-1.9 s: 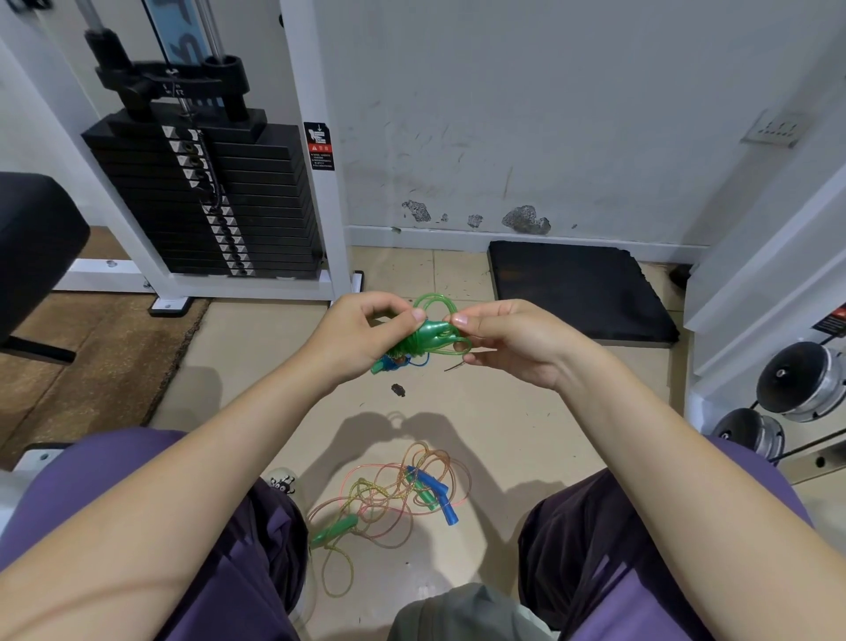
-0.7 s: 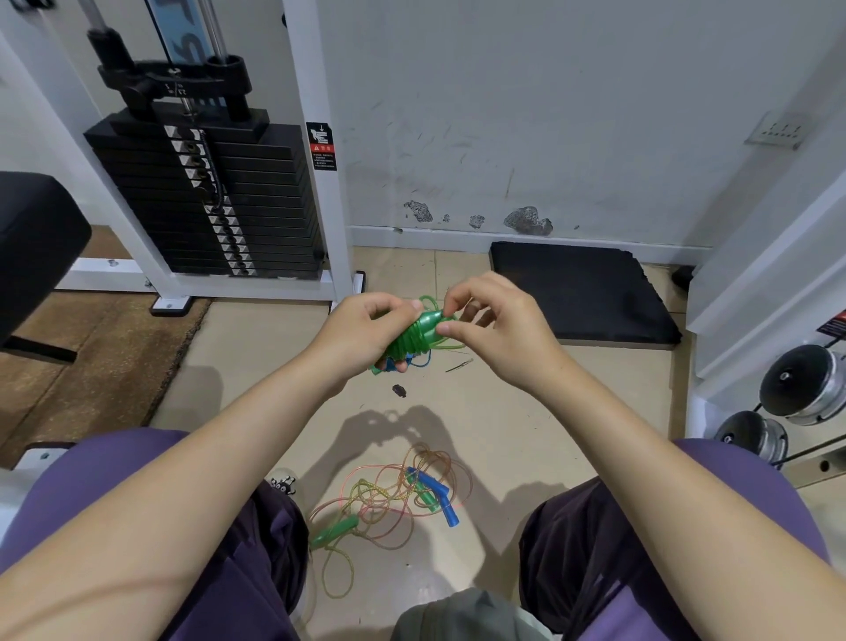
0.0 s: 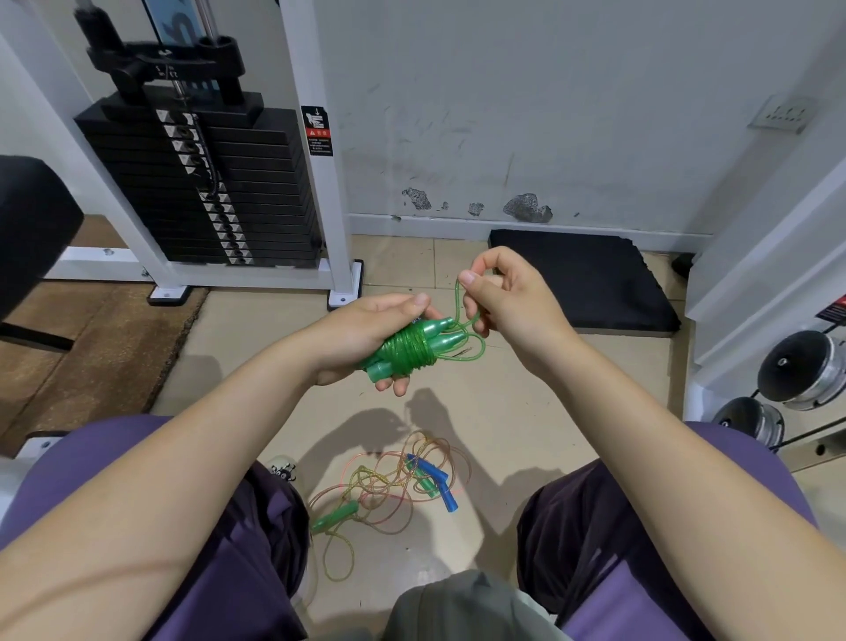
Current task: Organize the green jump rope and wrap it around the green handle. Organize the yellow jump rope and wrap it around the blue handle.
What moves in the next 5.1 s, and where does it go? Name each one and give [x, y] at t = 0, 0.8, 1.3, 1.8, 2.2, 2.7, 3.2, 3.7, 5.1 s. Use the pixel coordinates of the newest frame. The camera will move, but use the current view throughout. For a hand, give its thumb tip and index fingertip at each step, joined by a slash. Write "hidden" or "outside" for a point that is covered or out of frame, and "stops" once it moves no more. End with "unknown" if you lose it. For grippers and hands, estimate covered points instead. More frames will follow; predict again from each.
green jump rope with green handles: [415, 346] [405, 266] [401, 361] [404, 398] stops
yellow jump rope with blue handles: [410, 481] [410, 481] [410, 481] [410, 481] [410, 478] [404, 417] [435, 335] [429, 365] [431, 369]
orange jump rope with green handles: [381, 496] [381, 496] [381, 496] [381, 496] [382, 494] [389, 445] [408, 381] [423, 408] [395, 431]
left hand: [435, 297]/[443, 328] [421, 259]/[401, 258] [401, 358]/[394, 360] [387, 442]/[368, 434] [390, 456]/[381, 456] [419, 390]/[415, 401] [420, 272]/[422, 266] [442, 299]/[439, 308] [415, 319]/[416, 322]
right hand: [463, 275]/[472, 278] [481, 230]/[482, 239] [438, 346]/[444, 348] [426, 428]/[441, 424] [419, 444]/[427, 445] [419, 375]/[418, 380] [479, 238]/[480, 242] [448, 280]/[454, 284] [450, 305]/[447, 300]

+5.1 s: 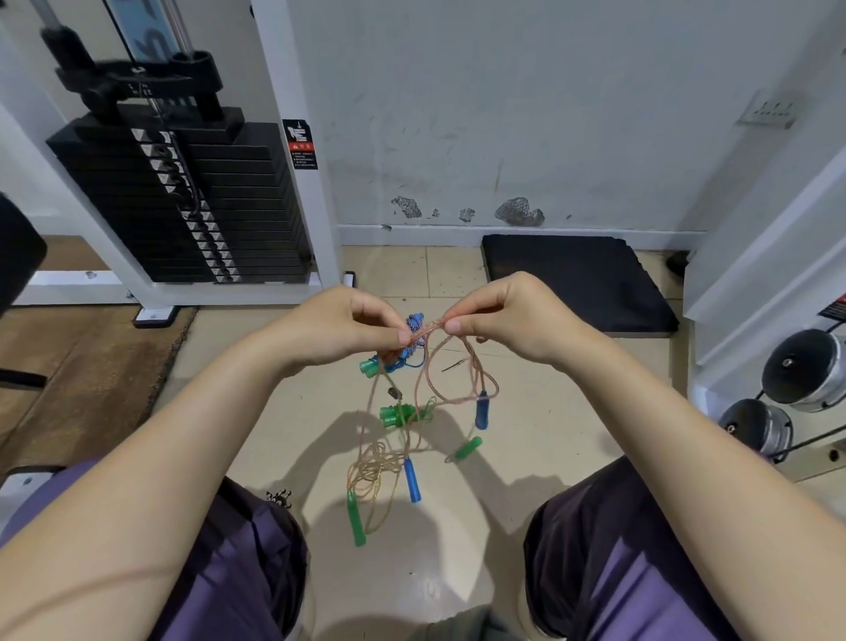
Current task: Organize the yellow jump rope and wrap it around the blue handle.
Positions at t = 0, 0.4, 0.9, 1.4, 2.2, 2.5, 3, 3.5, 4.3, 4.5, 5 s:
yellow jump rope with blue handles: [426, 397] [423, 383] [416, 396] [417, 390] [413, 371] [399, 371] [392, 370] [383, 371] [379, 379] [373, 368] [384, 403]
orange jump rope with green handles: [390, 465] [388, 487] [373, 483] [397, 479] [379, 479] [373, 482] [384, 483] [391, 485] [403, 492] [403, 494] [409, 499]
left hand: [407, 342]/[409, 345] [413, 331]/[397, 350] [447, 343]/[442, 344] [447, 330]/[444, 340] [413, 306]/[407, 331] [399, 300]/[394, 324] [410, 294]/[417, 313] [425, 295]/[414, 319] [424, 351]/[408, 347] [418, 341]/[426, 307] [402, 302]/[402, 333]
right hand: [444, 326]/[441, 321] [480, 263]/[474, 274] [479, 246]/[473, 262] [470, 258]/[459, 264] [436, 335]/[433, 339] [443, 337]/[456, 323] [427, 336]/[414, 311] [425, 338]/[421, 327] [439, 312]/[446, 327] [451, 301]/[455, 321] [475, 264]/[443, 284]

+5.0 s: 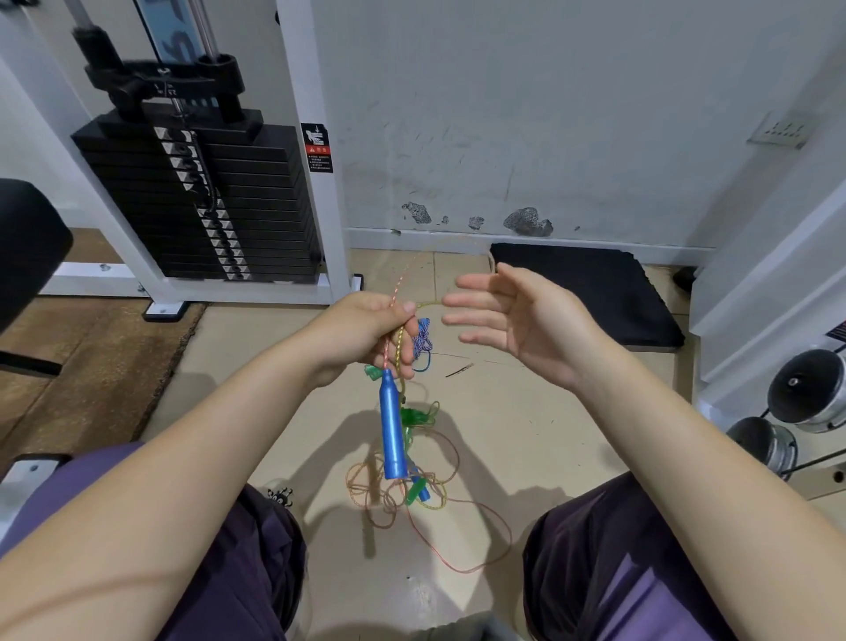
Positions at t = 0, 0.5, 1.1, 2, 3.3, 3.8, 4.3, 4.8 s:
yellow jump rope with blue handles: [395, 403] [402, 365] [407, 378] [405, 374] [394, 382] [397, 376] [418, 388] [416, 376]
orange jump rope with green handles: [416, 500] [411, 497] [414, 493] [414, 505] [419, 523] stops
left hand: [414, 306]/[414, 336] [428, 276]/[431, 317] [435, 296]/[446, 310] [428, 296]/[430, 309] [420, 290]/[424, 301] [424, 314]/[437, 313] [435, 308]/[440, 315] [424, 303]/[426, 293]
right hand: [488, 271]/[456, 290] [445, 327]/[439, 329] [439, 366]/[431, 353] [439, 364]/[433, 352] [422, 368]/[418, 340] [456, 291]/[447, 304] [449, 338]/[443, 343] [448, 316]/[437, 324]

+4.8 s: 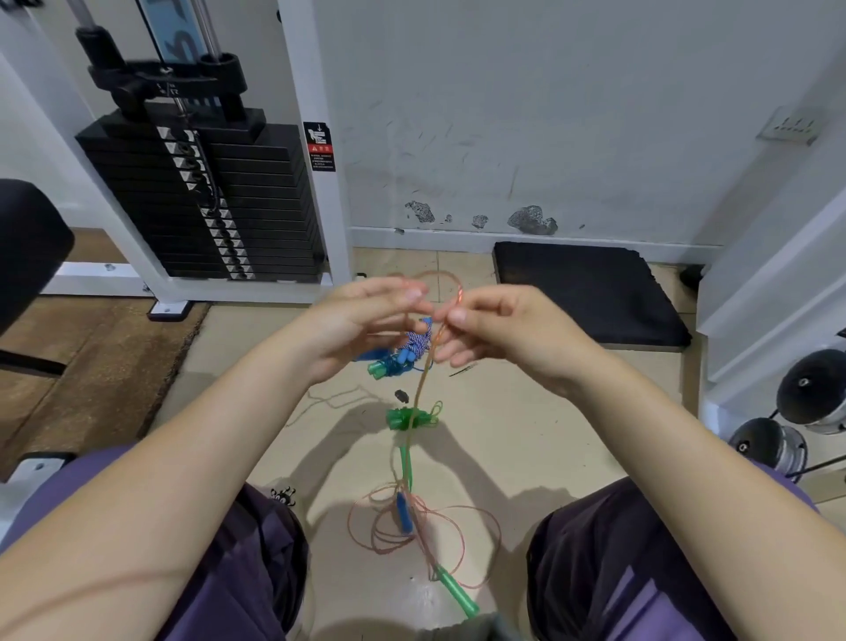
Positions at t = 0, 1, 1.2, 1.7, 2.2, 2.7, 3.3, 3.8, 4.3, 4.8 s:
yellow jump rope with blue handles: [418, 377] [397, 347] [433, 365] [428, 379] [419, 390] [420, 405] [423, 394] [387, 392] [411, 347] [406, 362]
left hand: [426, 303]/[428, 292] [377, 240]/[385, 238] [421, 306]/[416, 288] [435, 360]/[440, 366] [440, 306]/[447, 313] [442, 367]/[437, 375] [438, 320]/[440, 313] [452, 343]/[454, 363] [434, 368]/[429, 371] [444, 363]/[453, 375]
right hand: [450, 316]/[439, 324] [448, 391]/[455, 398] [455, 322]/[447, 335] [530, 240]/[509, 235] [437, 378]/[438, 373] [466, 287]/[454, 283] [441, 336]/[434, 353] [480, 295]/[501, 321] [468, 323]/[477, 334] [467, 335]/[473, 338]

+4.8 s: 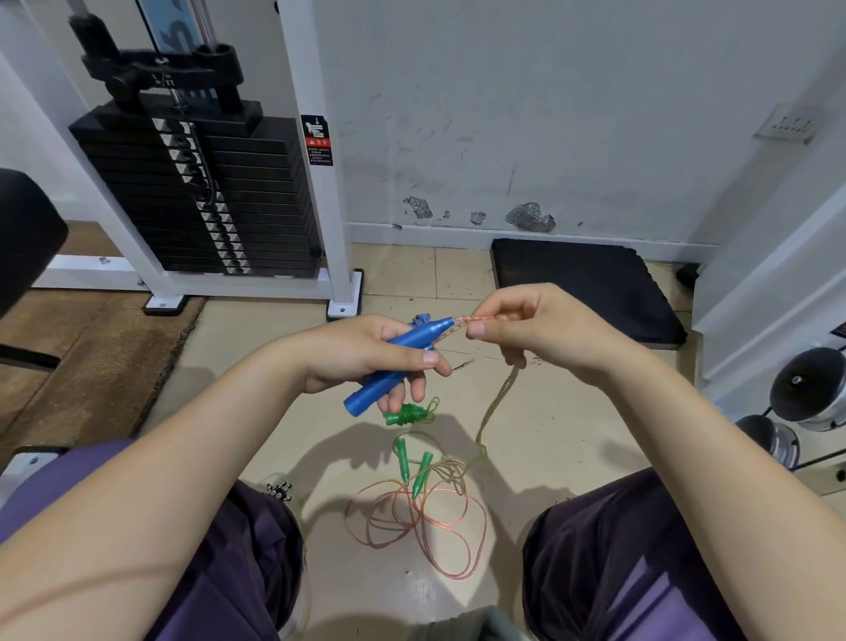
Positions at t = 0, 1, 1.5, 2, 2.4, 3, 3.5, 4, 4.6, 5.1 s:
yellow jump rope with blue handles: [403, 357] [439, 351] [390, 258] [433, 378] [452, 384] [447, 341] [450, 311] [406, 276] [447, 351] [443, 354]
left hand: [442, 358]/[450, 370] [443, 367]/[439, 385] [395, 264]/[397, 291] [438, 402]/[411, 403] [460, 373]/[437, 399] [447, 331]/[450, 347] [440, 312]/[443, 329] [391, 275]/[375, 295] [445, 341]/[449, 355] [454, 348]/[450, 366]
right hand: [465, 330]/[470, 333] [454, 328]/[453, 326] [489, 296]/[501, 289] [436, 357]/[434, 349] [432, 360]/[447, 343] [439, 348]/[448, 322] [455, 332]/[451, 298] [417, 342]/[417, 349] [440, 313]/[461, 325] [430, 308]/[456, 326]

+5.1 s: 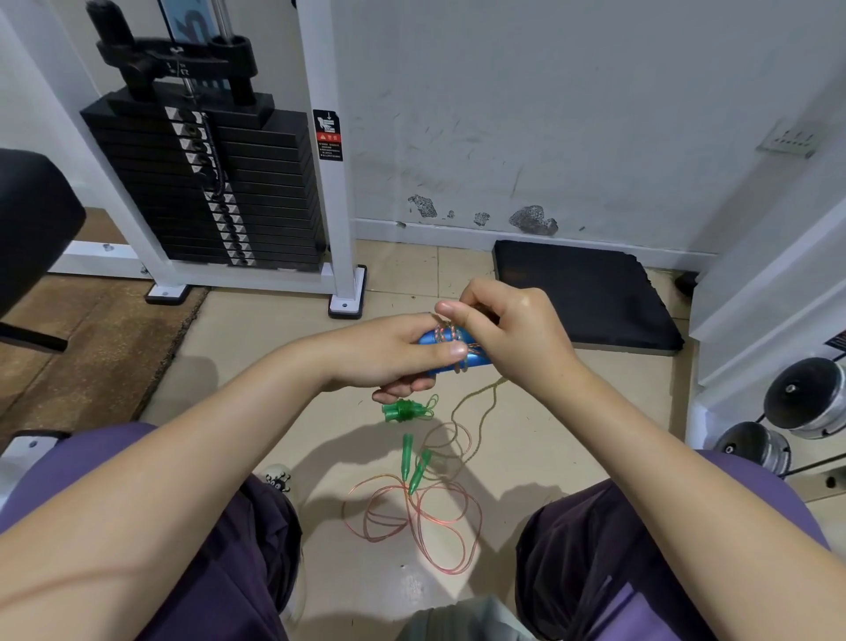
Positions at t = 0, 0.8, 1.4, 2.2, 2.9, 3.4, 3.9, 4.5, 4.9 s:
yellow jump rope with blue handles: [452, 349] [446, 335] [409, 257] [456, 355] [445, 342] [444, 298] [405, 272] [450, 346] [447, 294]
left hand: [464, 343]/[459, 361] [454, 327]/[435, 345] [400, 247]/[399, 277] [457, 341]/[444, 366] [457, 333]/[433, 355] [444, 284]/[450, 306] [407, 269]/[398, 292] [450, 340]/[428, 352] [439, 287]/[451, 300]
right hand: [442, 303]/[466, 322] [450, 300]/[452, 326] [426, 322]/[425, 347] [452, 301]/[459, 320] [441, 295]/[454, 310] [481, 252]/[450, 293] [429, 322]/[455, 339] [452, 312]/[473, 312] [468, 279]/[451, 283]

